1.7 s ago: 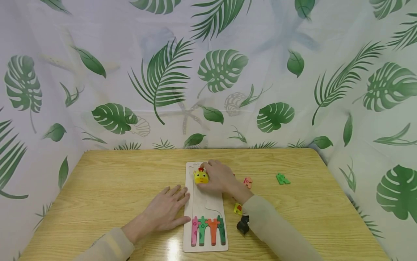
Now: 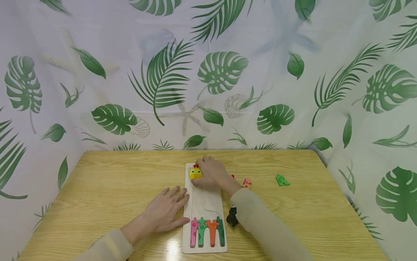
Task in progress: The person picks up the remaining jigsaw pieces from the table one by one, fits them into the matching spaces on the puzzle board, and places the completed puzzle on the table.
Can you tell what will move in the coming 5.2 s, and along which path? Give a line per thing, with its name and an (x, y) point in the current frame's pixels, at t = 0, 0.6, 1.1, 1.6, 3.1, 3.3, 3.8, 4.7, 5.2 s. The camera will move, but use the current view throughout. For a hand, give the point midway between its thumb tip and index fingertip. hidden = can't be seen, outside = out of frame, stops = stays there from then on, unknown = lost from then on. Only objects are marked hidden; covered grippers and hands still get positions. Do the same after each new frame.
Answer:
right hand: (202, 168) (202, 167) (202, 167) (202, 167) (205, 166) (208, 165) (212, 163) (222, 164) (230, 166)

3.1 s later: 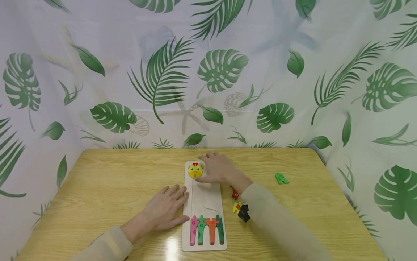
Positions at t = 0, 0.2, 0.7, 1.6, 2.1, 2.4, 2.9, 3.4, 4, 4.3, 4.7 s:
right hand: (205, 165) (207, 163) (212, 162) (222, 163) (229, 164) (234, 168) (244, 176) (253, 183) (258, 192) (260, 199) (264, 204)

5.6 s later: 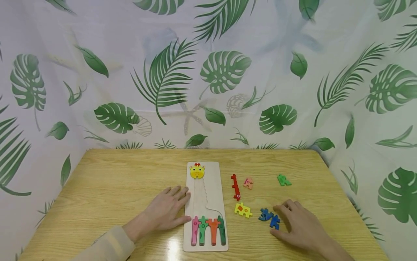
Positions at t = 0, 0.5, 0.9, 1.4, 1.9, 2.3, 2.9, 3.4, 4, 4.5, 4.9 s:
bright blue puzzle piece: (275, 222) (275, 222) (275, 221) (274, 220) (268, 216) (264, 214) (251, 210) (242, 207) (236, 205) (231, 203) (225, 202)
right hand: (271, 213) (273, 215) (273, 215) (273, 213) (268, 209) (263, 208) (253, 203) (245, 201) (240, 198) (234, 198) (229, 196)

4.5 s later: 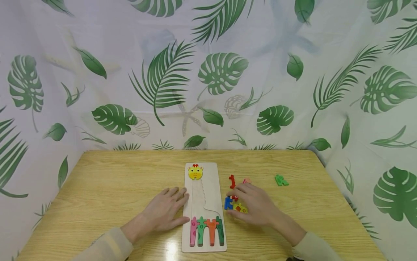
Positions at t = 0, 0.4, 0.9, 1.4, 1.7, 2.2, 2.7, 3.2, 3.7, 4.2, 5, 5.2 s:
bright blue puzzle piece: (229, 203) (223, 202) (219, 198) (213, 193) (209, 190) (206, 189) (204, 186) (202, 184) (200, 182) (199, 182) stops
right hand: (232, 198) (228, 197) (223, 193) (218, 188) (215, 187) (212, 185) (210, 182) (208, 181) (206, 179) (205, 179) stops

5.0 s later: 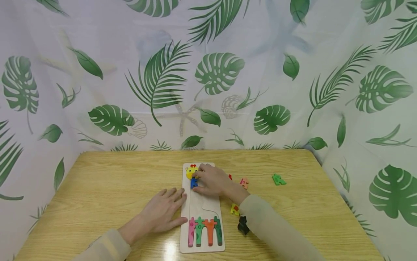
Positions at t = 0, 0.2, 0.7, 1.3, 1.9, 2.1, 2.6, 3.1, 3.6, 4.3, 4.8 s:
right hand: (201, 179) (200, 179) (200, 179) (200, 179) (200, 179) (199, 178) (199, 177) (202, 178) (207, 181) (215, 181) (222, 181)

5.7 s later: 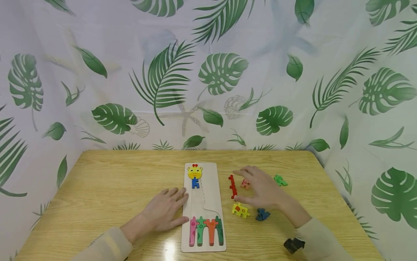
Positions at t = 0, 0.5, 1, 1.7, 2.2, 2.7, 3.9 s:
right hand: (237, 180) (242, 177) (245, 176) (246, 177) (248, 178) stops

